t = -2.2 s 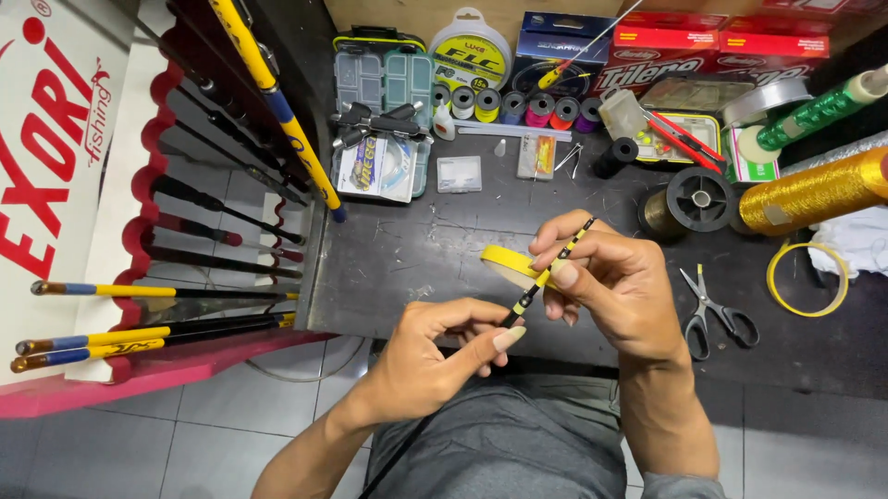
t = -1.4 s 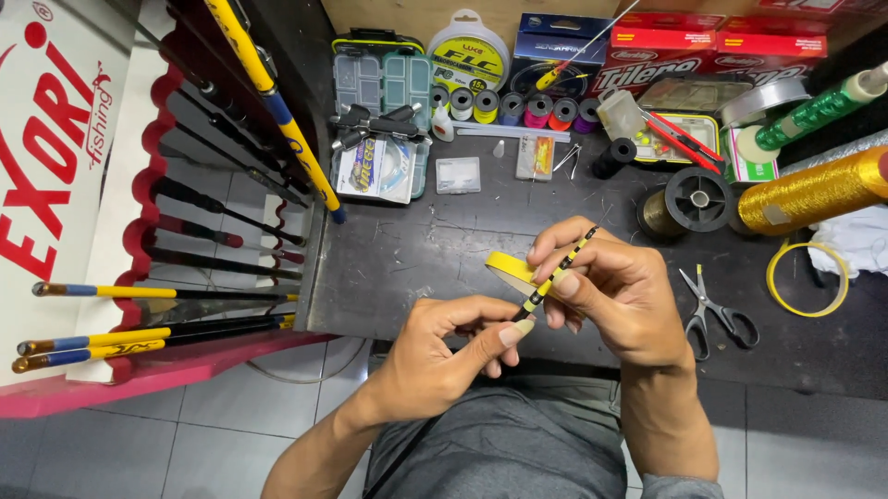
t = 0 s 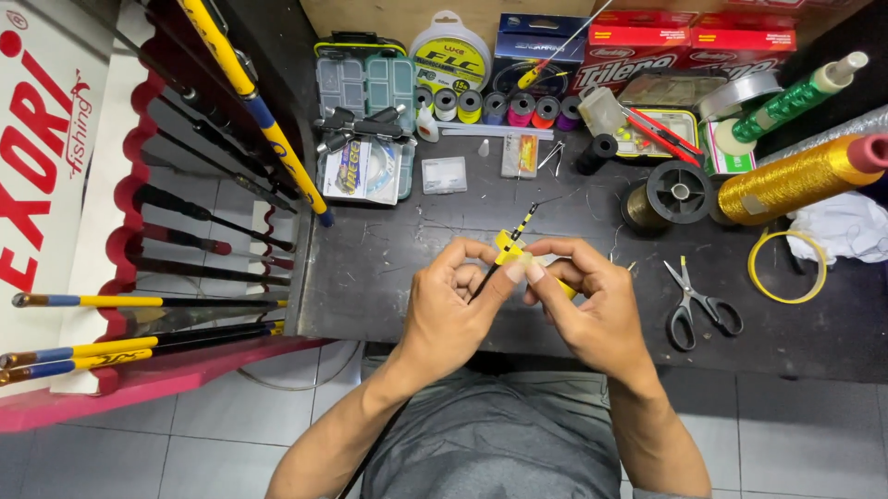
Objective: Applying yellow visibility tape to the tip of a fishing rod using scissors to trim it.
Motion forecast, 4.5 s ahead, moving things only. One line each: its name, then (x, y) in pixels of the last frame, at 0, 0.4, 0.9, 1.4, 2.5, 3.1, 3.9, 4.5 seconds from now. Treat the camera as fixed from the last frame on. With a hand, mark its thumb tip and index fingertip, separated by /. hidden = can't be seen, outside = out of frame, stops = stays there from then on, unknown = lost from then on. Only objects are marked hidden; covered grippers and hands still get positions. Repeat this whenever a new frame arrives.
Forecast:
black telescopic fishing rod with yellow bands: (477, 291) (468, 292) (460, 287) (463, 292) (460, 295) stops
wide yellow tape roll: (534, 269) (525, 274) (521, 266) (521, 272) (518, 277) (518, 278) (514, 278) (519, 284)
black-handled scissors: (694, 301) (694, 301) (700, 304) (666, 295) (650, 281) (650, 281) (663, 290) (692, 282)
small yellow tape scrap: (683, 261) (683, 261) (679, 261) (655, 245) hidden hidden (718, 266) (718, 266)
left hand: (517, 269)/(503, 268) (513, 264)/(509, 279) (502, 263)/(495, 283) (505, 267)/(498, 284) (500, 268)/(500, 273) (503, 270)/(496, 285) (501, 272)/(498, 283) (509, 279)/(504, 285)
right hand: (531, 272)/(525, 251) (652, 293)/(661, 275) (706, 336)/(723, 297) (666, 334)/(681, 274) (652, 256)/(658, 260) (733, 256)/(736, 249) (670, 332)/(685, 285) (711, 316)/(695, 257)

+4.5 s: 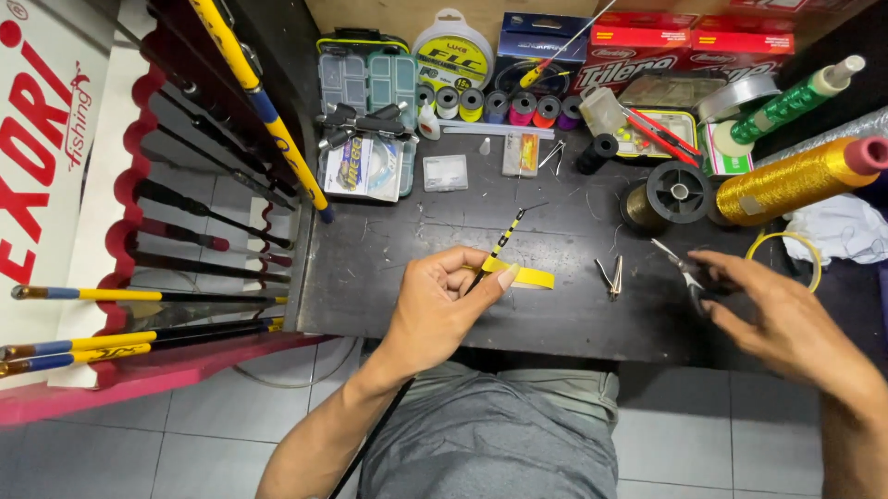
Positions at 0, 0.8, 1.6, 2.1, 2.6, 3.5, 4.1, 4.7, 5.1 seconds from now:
black telescopic fishing rod with yellow bands: (466, 294) (479, 303) (458, 295) (467, 294) (476, 298) (508, 301) (509, 303) (516, 315) (518, 315)
wide yellow tape roll: (523, 277) (533, 283) (514, 274) (525, 277) (597, 296) (697, 287) stops
black-handled scissors: (691, 279) (552, 240) (655, 231) (687, 291) (695, 296) stops
left hand: (511, 274)/(506, 280) (525, 284)/(524, 281) (504, 275)/(498, 282) (512, 277)/(504, 282) (513, 282)/(496, 229) (528, 286)/(511, 218) (453, 393)/(445, 413) (521, 334)/(516, 321) (522, 334)/(517, 324)
right hand: (708, 314)/(693, 255) (613, 246)/(575, 213) (687, 266)/(667, 217) (660, 299)/(674, 264) (594, 336)/(594, 332) (546, 267)/(517, 263) (575, 219)/(567, 229) (570, 258)/(551, 256) (568, 259)/(555, 262)

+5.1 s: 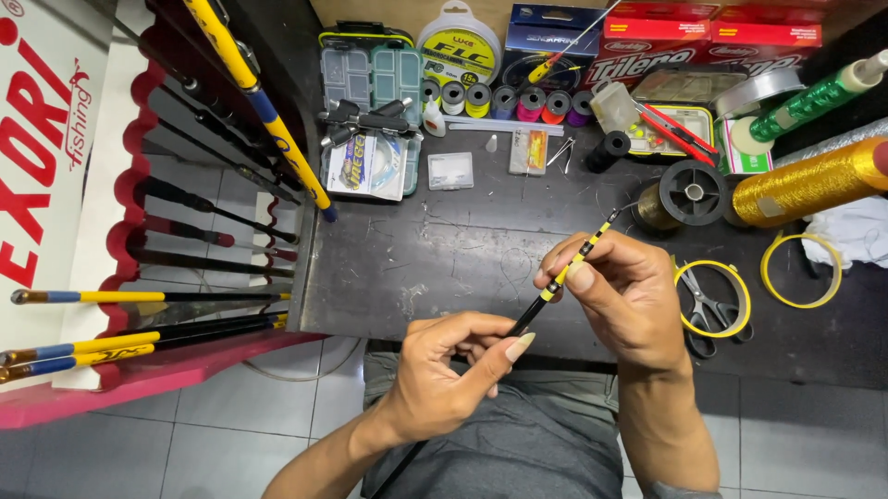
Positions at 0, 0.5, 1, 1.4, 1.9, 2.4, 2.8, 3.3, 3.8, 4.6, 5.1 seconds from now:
black telescopic fishing rod with yellow bands: (519, 327) (522, 325) (523, 324) (524, 322) (528, 323) (534, 324) (534, 324) (511, 303) (524, 267) (518, 278) (501, 319)
left hand: (523, 348)/(518, 335) (521, 343)/(521, 334) (521, 340)/(521, 334) (525, 339)/(525, 337) (530, 339)/(527, 340) (538, 340)/(532, 334) (537, 339)/(536, 335) (504, 271)/(498, 259) (387, 476)/(397, 410) (448, 395)/(438, 378) (439, 451)/(432, 397)
right hand: (572, 270)/(559, 273) (570, 271)/(570, 279) (575, 270)/(555, 274) (574, 276)/(558, 277) (578, 278)/(576, 280) (585, 279)/(587, 280) (585, 278)/(579, 281) (547, 254)/(534, 254) (687, 36)/(671, 50) (618, 139)/(613, 150) (545, 264)/(560, 268)

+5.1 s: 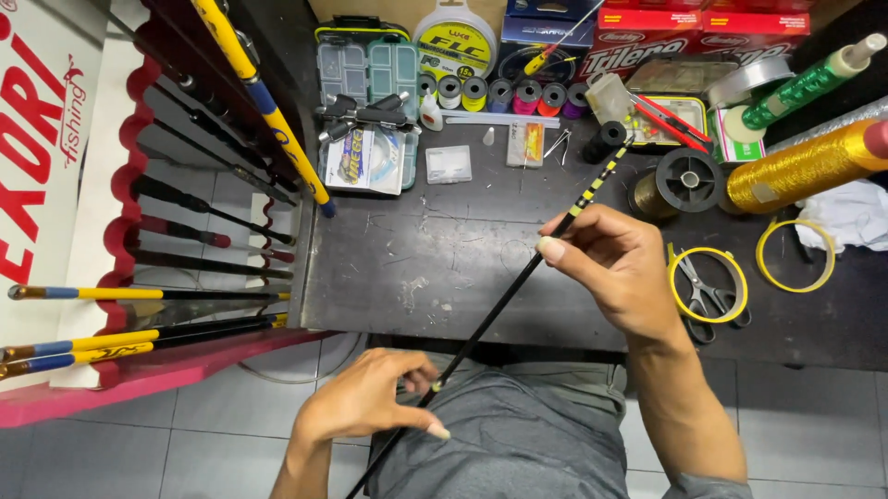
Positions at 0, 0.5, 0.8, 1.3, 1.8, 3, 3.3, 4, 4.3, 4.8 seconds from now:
black telescopic fishing rod with yellow bands: (502, 302) (507, 292) (506, 286) (503, 289) (512, 296) (513, 301) (524, 312) (530, 309) stops
wide yellow tape roll: (708, 284) (708, 284) (711, 279) (690, 277) (618, 256) (627, 258) (631, 258) (629, 256) (629, 253) (616, 250)
left hand: (443, 437)/(434, 386) (535, 285)/(530, 268) (529, 280)/(527, 250) (532, 275)/(528, 238) (540, 283)/(538, 240) (543, 302)/(549, 269) (542, 298)/(536, 320) (555, 317)/(531, 305) (541, 292)/(564, 310) (544, 301)/(561, 318)
right hand: (544, 247)/(559, 250) (640, 265)/(647, 249) (663, 301)/(681, 302) (706, 317)/(707, 300) (620, 312)/(618, 293) (605, 285)/(614, 312) (600, 285)/(614, 317) (588, 293)/(605, 321) (591, 287)/(598, 308) (578, 286)/(577, 310)

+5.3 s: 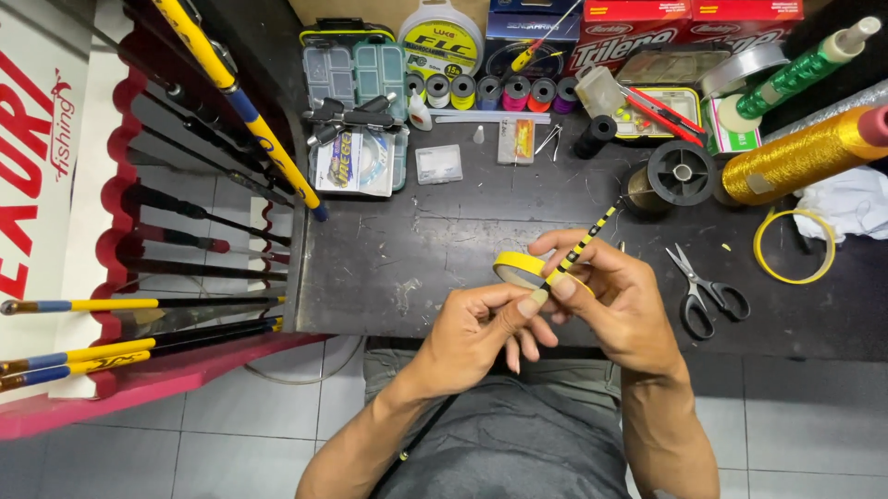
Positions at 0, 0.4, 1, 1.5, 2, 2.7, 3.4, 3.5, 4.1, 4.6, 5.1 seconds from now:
black telescopic fishing rod with yellow bands: (516, 316) (511, 308) (503, 315) (503, 337) (503, 339) (498, 337) (476, 299) (475, 298) (483, 307) (462, 302) (469, 300)
wide yellow tape roll: (534, 274) (568, 219) (548, 237) (515, 283) (514, 287) (514, 279) (533, 280) (538, 280) (550, 300) (533, 293) (539, 284)
black-handled scissors: (701, 287) (701, 287) (701, 287) (701, 287) (701, 287) (701, 287) (701, 287) (701, 287) (701, 287) (701, 293) (680, 288)
left hand: (536, 298)/(558, 307) (411, 457)/(414, 407) (463, 383)/(465, 370) (497, 363)/(498, 343) (495, 361)/(505, 348) (485, 360)/(507, 345) (506, 272)/(501, 290) (504, 273)/(500, 290) (528, 289)/(523, 286) (510, 284)/(504, 291) (514, 284)/(506, 282)
right hand: (555, 276)/(544, 273) (592, 216)/(594, 218) (582, 231)/(571, 230) (549, 295)/(541, 285) (552, 299)/(536, 288) (552, 285)/(536, 284) (554, 287)/(539, 252) (549, 293)/(539, 256) (582, 309)/(575, 274) (707, 328)/(715, 288) (710, 338)/(690, 267)

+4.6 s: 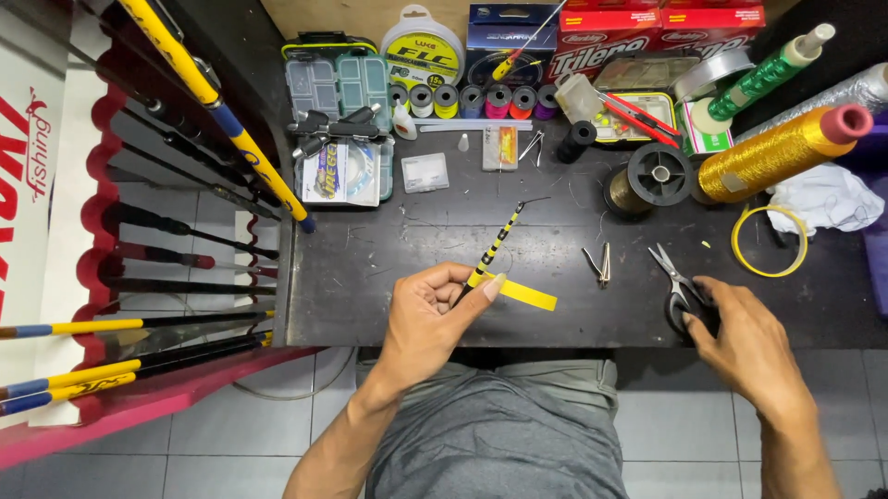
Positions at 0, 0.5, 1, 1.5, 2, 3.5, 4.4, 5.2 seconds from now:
black telescopic fishing rod with yellow bands: (452, 305) (459, 303) (468, 310) (468, 309) (458, 302) (486, 287) (500, 318) (481, 312)
wide yellow tape roll: (522, 294) (527, 284) (536, 290) (536, 288) (518, 284) (698, 270) stops
black-handled scissors: (683, 287) (660, 282) (559, 263) (543, 267) (624, 253) (672, 275) stops
left hand: (498, 286)/(493, 293) (503, 285)/(495, 284) (512, 291)/(504, 288) (512, 292)/(508, 282) (502, 283)/(497, 282) (512, 287)/(504, 268) (488, 312)/(493, 284) (478, 342)/(472, 326)
right hand: (690, 321)/(696, 282) (694, 330)/(671, 262) (615, 280)/(562, 238) (599, 266)/(575, 258) (658, 291)/(622, 224) (615, 279)/(605, 273) (552, 249)/(542, 252) (534, 248)/(528, 229)

